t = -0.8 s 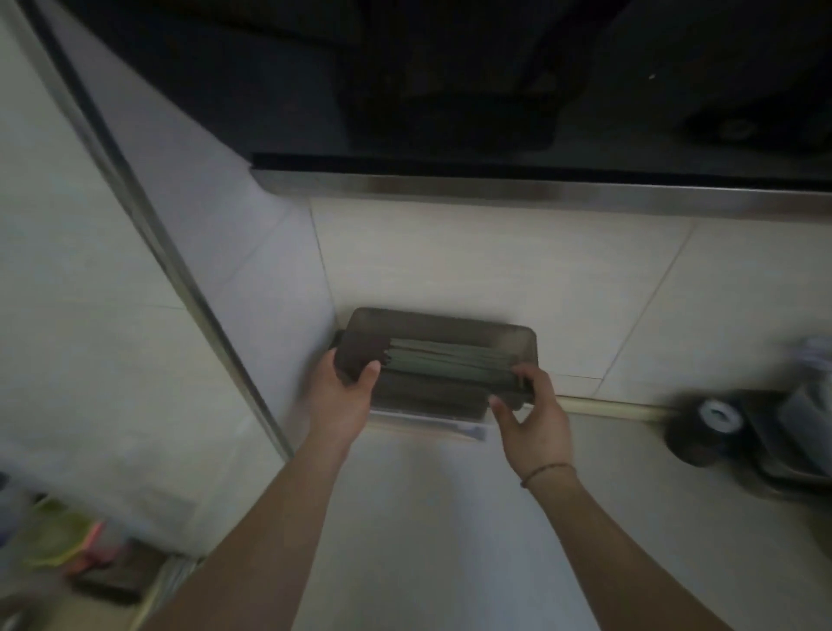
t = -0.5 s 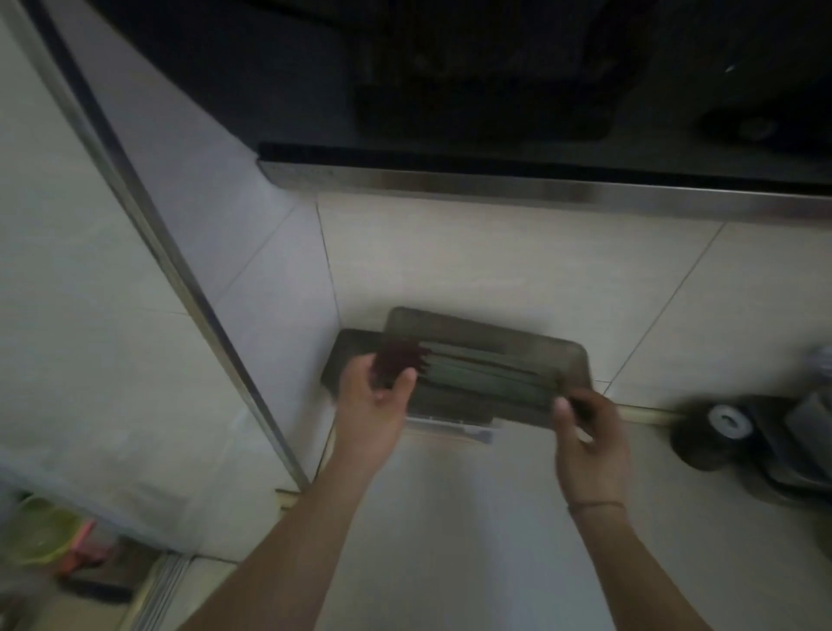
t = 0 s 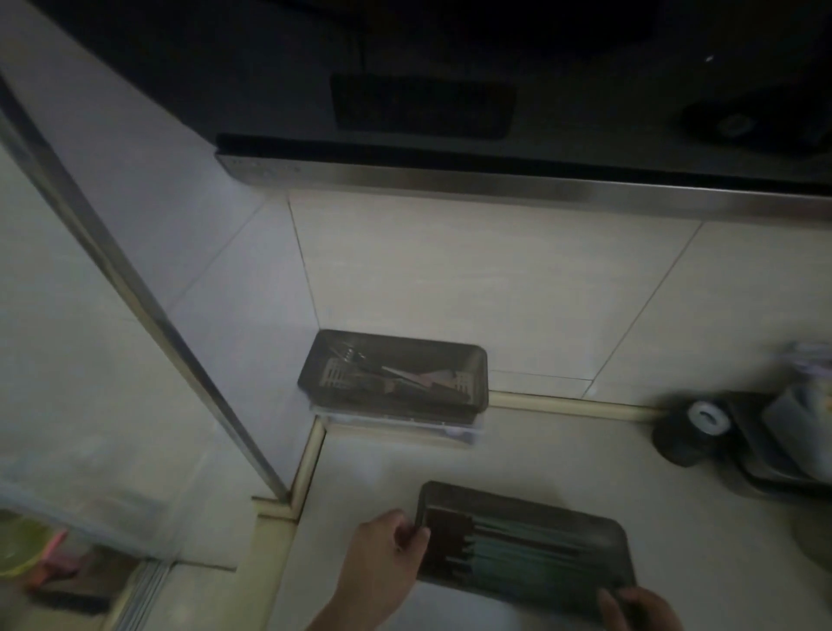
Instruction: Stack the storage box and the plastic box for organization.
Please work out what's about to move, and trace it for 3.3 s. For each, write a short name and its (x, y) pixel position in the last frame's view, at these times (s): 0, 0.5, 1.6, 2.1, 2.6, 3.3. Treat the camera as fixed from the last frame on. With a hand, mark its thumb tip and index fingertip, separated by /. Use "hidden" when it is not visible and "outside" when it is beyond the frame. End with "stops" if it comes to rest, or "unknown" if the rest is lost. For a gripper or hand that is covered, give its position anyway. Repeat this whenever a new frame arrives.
dark translucent lidded box of green chopsticks: (524, 549) (505, 548) (518, 544) (419, 366) (406, 359) (407, 361)
left hand: (426, 528)/(405, 551) (348, 405)/(310, 389) (462, 607)/(446, 520) (364, 389)/(336, 349) (346, 375)/(334, 343) (352, 379)/(335, 343)
right hand: (593, 618)/(614, 627) (459, 387)/(476, 386) (570, 620)/(606, 540) (490, 406)/(506, 357) (476, 406)/(496, 354) (483, 407)/(496, 355)

